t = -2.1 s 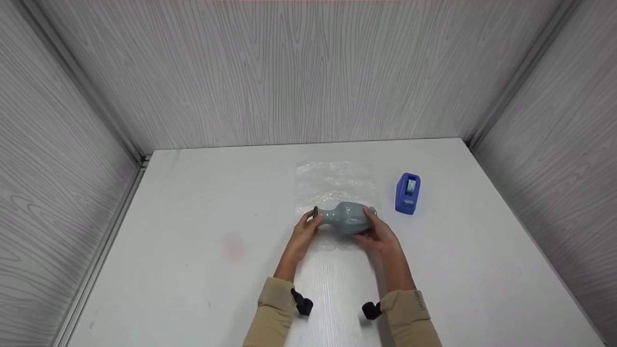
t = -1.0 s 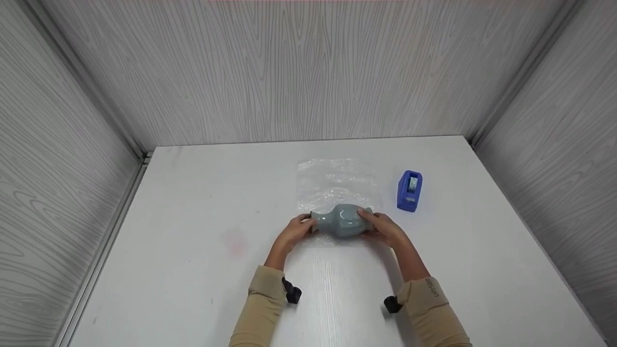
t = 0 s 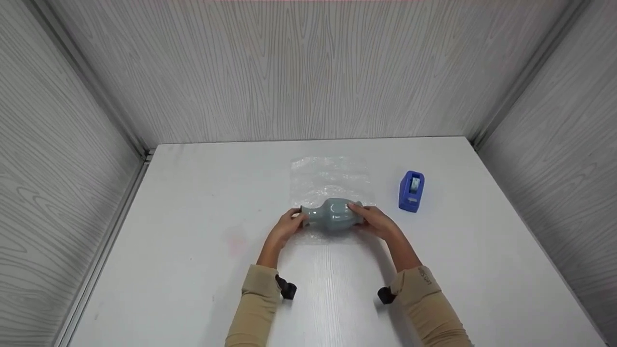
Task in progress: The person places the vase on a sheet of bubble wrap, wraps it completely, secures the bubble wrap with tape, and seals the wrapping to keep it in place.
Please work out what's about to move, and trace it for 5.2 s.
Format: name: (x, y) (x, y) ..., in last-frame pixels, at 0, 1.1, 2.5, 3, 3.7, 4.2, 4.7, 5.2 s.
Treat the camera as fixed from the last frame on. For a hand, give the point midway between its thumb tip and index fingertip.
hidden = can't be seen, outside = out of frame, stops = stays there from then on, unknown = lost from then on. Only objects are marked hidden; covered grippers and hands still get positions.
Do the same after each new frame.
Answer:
left hand: (300, 207) (335, 221) (334, 217) (333, 205) (331, 198) (333, 203) stops
right hand: (346, 203) (351, 202) (346, 221) (346, 218) (339, 204) stops

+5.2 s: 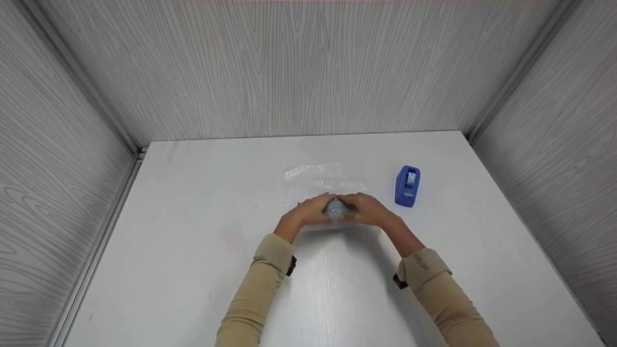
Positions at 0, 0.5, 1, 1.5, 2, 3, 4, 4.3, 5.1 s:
left hand: (331, 202) (338, 219) (334, 220) (335, 211) (333, 201) (331, 190) stops

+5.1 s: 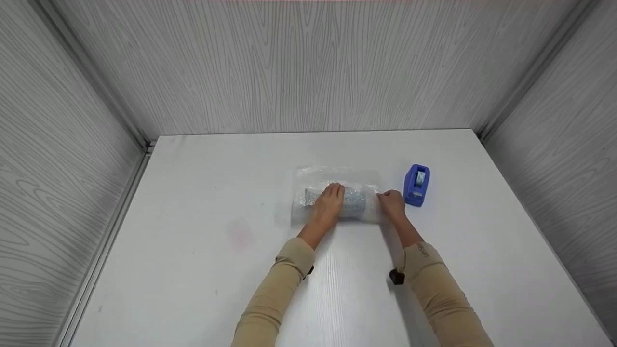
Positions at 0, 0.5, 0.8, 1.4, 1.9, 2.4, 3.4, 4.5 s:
right hand: (376, 192) (374, 178) (339, 192) (336, 191) (338, 191) (341, 195) (376, 188) (380, 196)

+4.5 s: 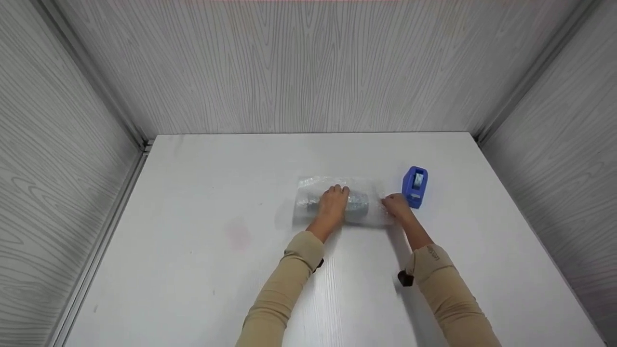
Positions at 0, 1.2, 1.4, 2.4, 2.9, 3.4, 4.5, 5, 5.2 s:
right hand: (378, 198) (340, 198) (341, 198) (343, 192) (340, 196) stops

